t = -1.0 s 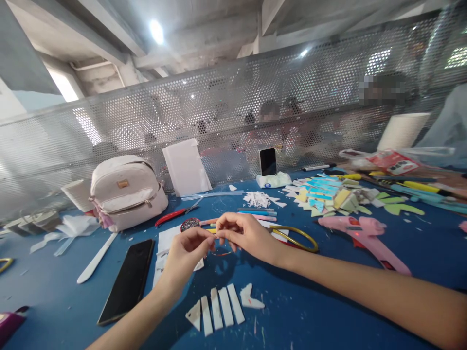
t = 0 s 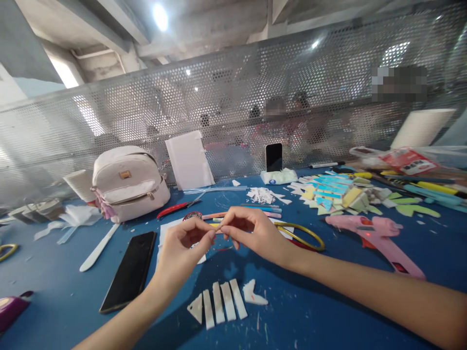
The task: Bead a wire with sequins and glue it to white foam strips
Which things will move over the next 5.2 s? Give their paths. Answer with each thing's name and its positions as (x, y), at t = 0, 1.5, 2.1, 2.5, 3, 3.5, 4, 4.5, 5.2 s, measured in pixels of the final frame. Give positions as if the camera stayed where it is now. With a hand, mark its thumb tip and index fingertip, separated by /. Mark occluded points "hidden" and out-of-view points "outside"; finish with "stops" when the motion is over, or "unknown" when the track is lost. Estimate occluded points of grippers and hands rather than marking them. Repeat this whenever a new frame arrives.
right hand: (220, 229)/(224, 233) (220, 231)/(223, 234) (222, 230)/(220, 233) (224, 231)/(222, 231) (226, 232)/(224, 232) stops

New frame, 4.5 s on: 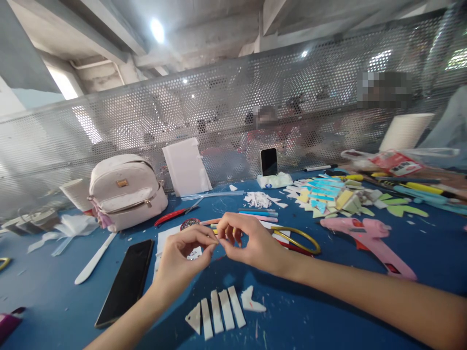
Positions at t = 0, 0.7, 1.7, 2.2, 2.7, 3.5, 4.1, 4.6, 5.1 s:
right hand: (223, 241)/(222, 242) (223, 240)/(219, 240) (222, 243)/(221, 242) (222, 244)/(221, 243) (220, 240)/(220, 239) (218, 240)/(220, 239) (216, 233)/(221, 235) (215, 236)/(221, 235) (216, 238)/(221, 237)

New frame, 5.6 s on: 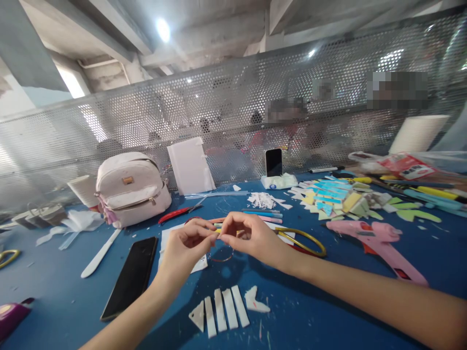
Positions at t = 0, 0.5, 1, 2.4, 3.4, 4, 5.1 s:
beaded wire loop: (221, 252) (221, 251) (222, 251) (220, 254) (218, 250) (216, 251) (218, 243)

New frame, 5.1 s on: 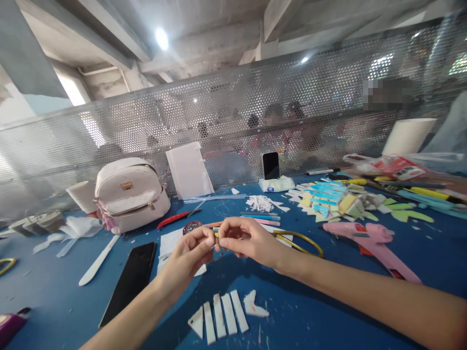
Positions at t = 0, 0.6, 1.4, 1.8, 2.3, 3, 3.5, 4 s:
left hand: (217, 234)/(215, 245) (216, 235)/(214, 246) (217, 237)/(219, 252) (218, 238)/(218, 251) (218, 238)/(217, 255) (214, 238)/(215, 257) (213, 237)/(214, 257) (216, 241)/(218, 258)
right hand: (217, 242)/(222, 243) (217, 239)/(224, 241) (219, 238)/(223, 241) (218, 237)/(222, 240) (217, 240)/(219, 239) (217, 239)/(219, 238) (219, 239)/(222, 239) (226, 219)/(225, 223)

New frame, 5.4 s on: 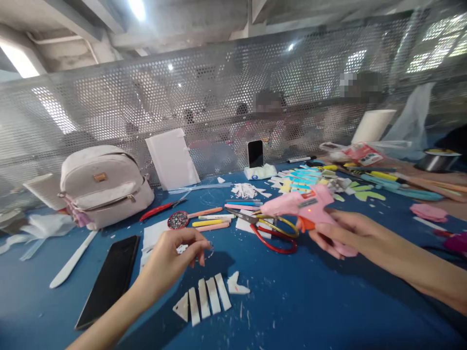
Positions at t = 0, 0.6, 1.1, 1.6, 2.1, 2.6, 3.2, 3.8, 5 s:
pink hot glue gun: (308, 210) (263, 222) (260, 222) (260, 223) (261, 222) stops
right hand: (310, 218)/(321, 243) (269, 229)/(270, 247) (266, 230)/(270, 247) (266, 231)/(271, 247) (268, 231)/(269, 246) (268, 231)/(270, 246) (266, 232)/(267, 246) (267, 228)/(272, 246) (268, 231)/(274, 247)

